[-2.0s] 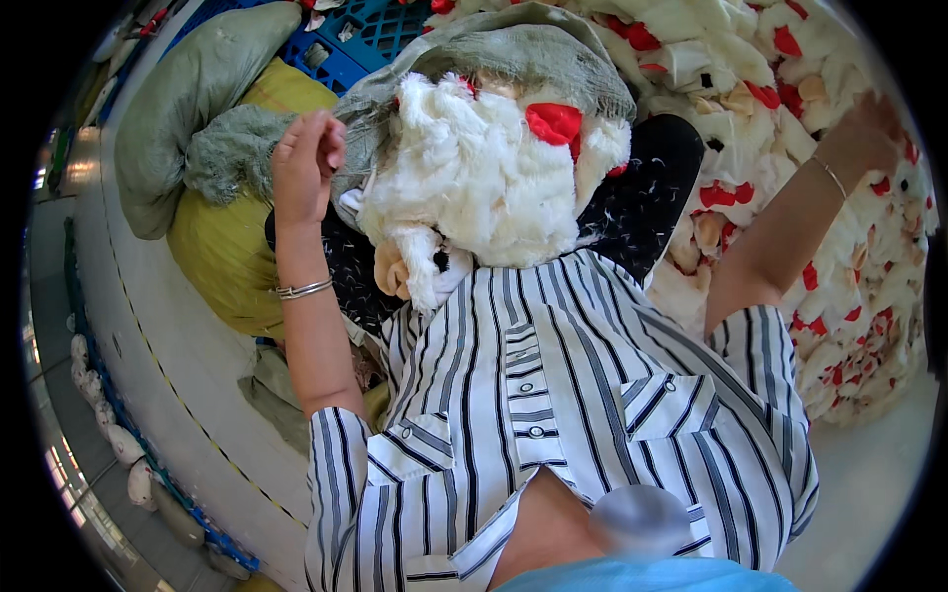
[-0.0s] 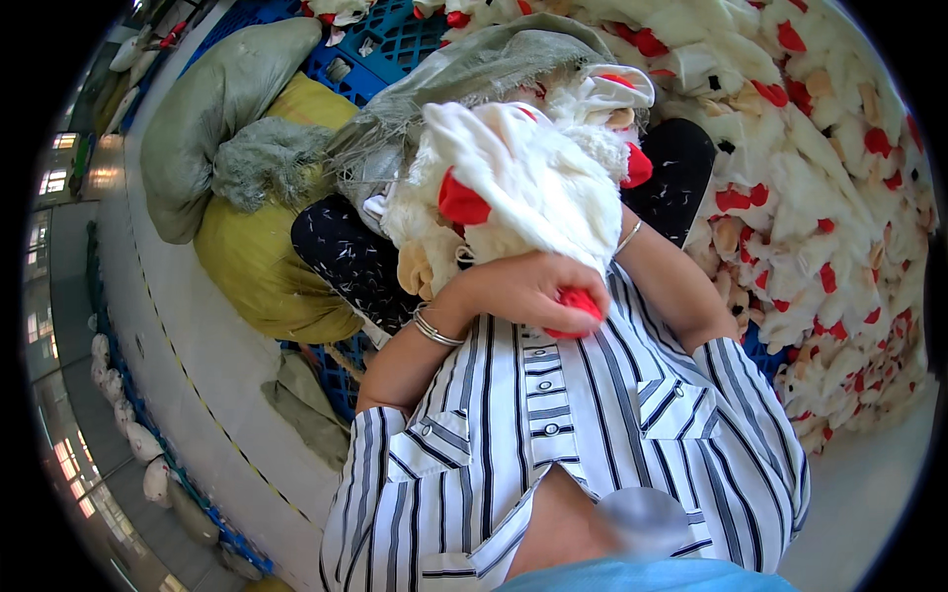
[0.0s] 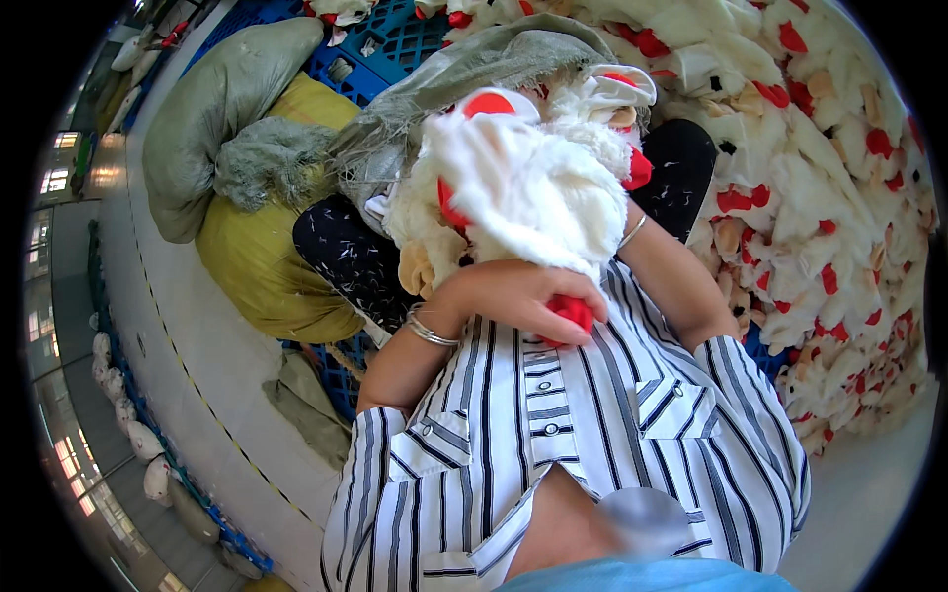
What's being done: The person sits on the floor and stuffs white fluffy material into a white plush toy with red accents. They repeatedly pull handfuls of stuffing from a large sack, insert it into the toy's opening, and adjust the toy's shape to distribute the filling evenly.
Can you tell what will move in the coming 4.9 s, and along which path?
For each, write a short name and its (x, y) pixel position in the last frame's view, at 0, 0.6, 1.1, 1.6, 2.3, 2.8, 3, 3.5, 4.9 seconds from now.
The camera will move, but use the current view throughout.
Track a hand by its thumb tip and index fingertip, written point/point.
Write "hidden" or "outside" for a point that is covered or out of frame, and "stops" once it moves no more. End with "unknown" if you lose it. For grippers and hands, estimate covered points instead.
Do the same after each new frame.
white plush lamb toy with red feet: (530, 192) (518, 217) (519, 186) (519, 173) (501, 220) (519, 301) (592, 299) (563, 140) (445, 179)
frayed gray-green woven sack: (419, 92) (419, 92) (419, 92) (353, 129) (379, 131) stops
left hand: (577, 336)/(591, 321) (441, 130)/(458, 108) (403, 212)/(413, 166) (226, 84)/(223, 116) (376, 147)/(376, 142) (254, 65)/(271, 57) (240, 102)/(250, 100) (283, 152)/(296, 134) (138, 261)/(120, 227)
right hand: (510, 161)/(489, 149) (521, 149)/(492, 162) (826, 62)/(796, 97) unknown

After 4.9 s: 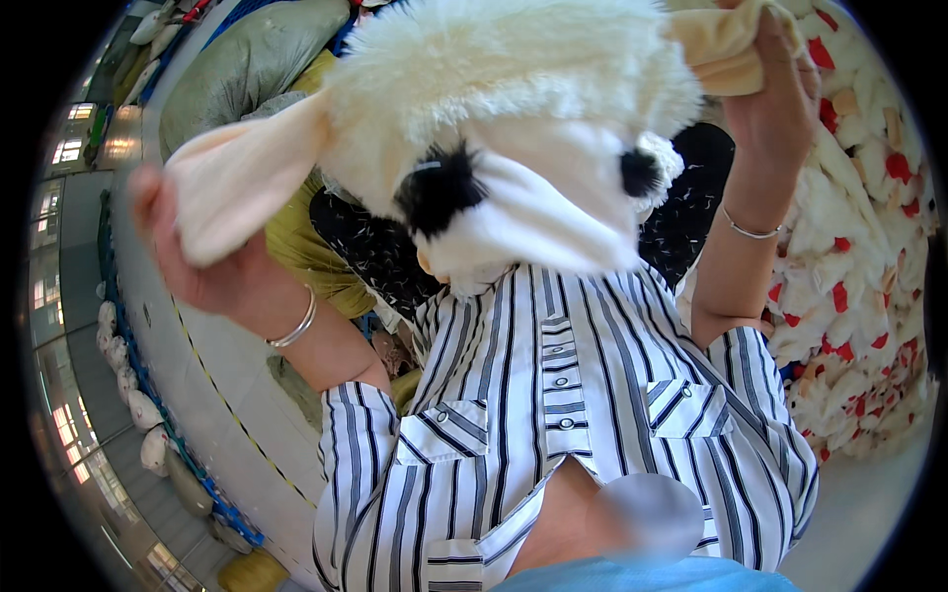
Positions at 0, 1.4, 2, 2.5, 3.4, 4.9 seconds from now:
white plush lamb toy with red feet: (496, 126) (488, 184) (508, 174) (524, 173) (554, 165) (578, 175)
left hand: (153, 206)/(138, 172) (424, 90)/(442, 89) (455, 81)/(474, 86) (471, 101)/(476, 98) (546, 157)/(521, 101) (539, 89)/(535, 77)
right hand: (782, 21)/(754, 3) (534, 131)/(532, 135) (508, 174)/(497, 195) outside (583, 117)/(573, 81) (556, 120)/(584, 114)

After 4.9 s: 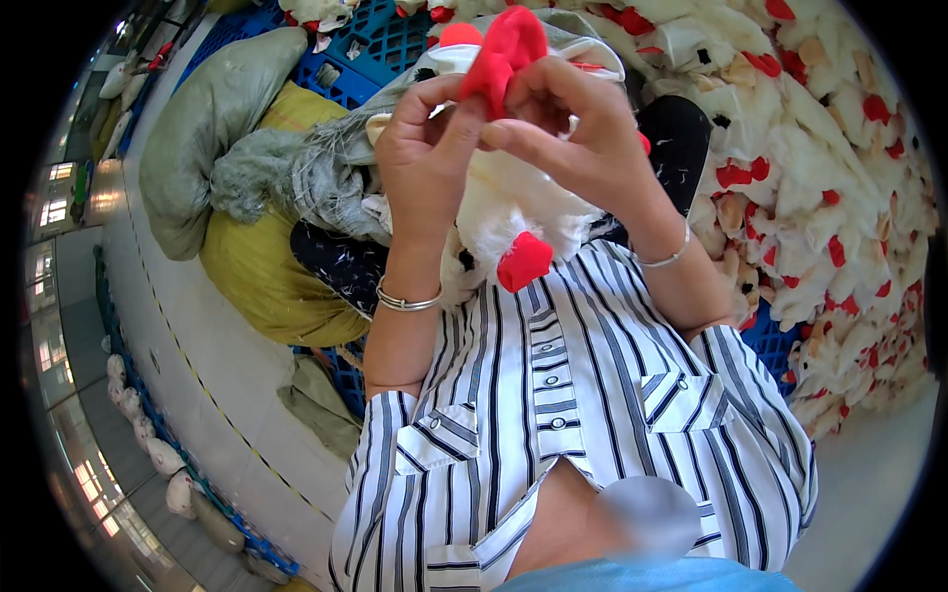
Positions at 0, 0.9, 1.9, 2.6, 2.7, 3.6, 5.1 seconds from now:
white plush lamb toy with red feet: (511, 178) (517, 172) (514, 160) (483, 160) (489, 169) (486, 181) (473, 145)
left hand: (475, 95)/(471, 83) (480, 121)/(488, 101) (492, 196)/(453, 136) (369, 131)/(388, 116) (374, 130)/(397, 109) (436, 159)/(422, 152) (126, 79)/(154, 30)
right hand: (492, 123)/(523, 111) (541, 68)/(525, 58) (592, 22)/(582, 18) (459, 179)/(460, 146) (445, 188)/(445, 153) (468, 131)/(452, 119) unknown

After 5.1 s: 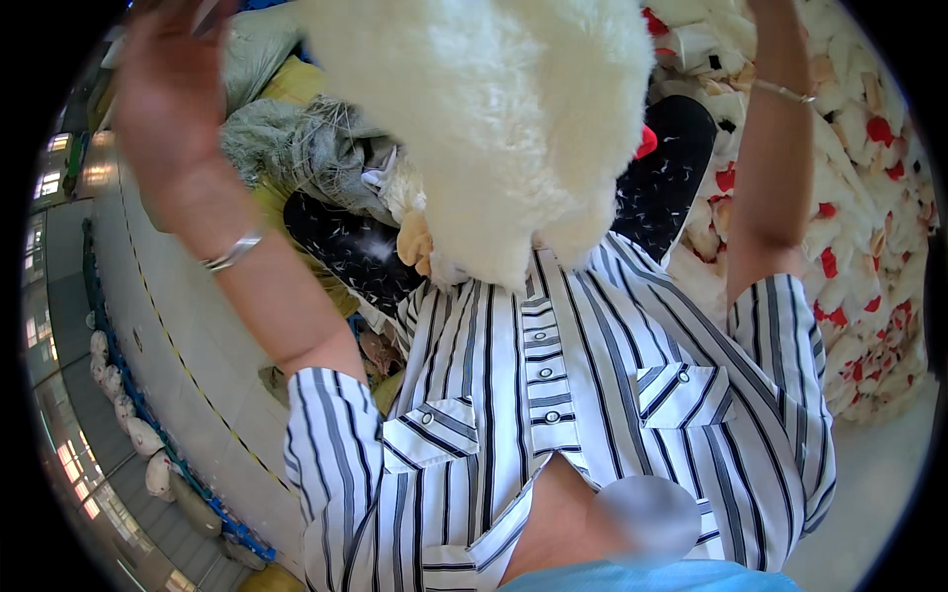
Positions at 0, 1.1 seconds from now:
white plush lamb toy with red feet: (489, 118) (505, 142)

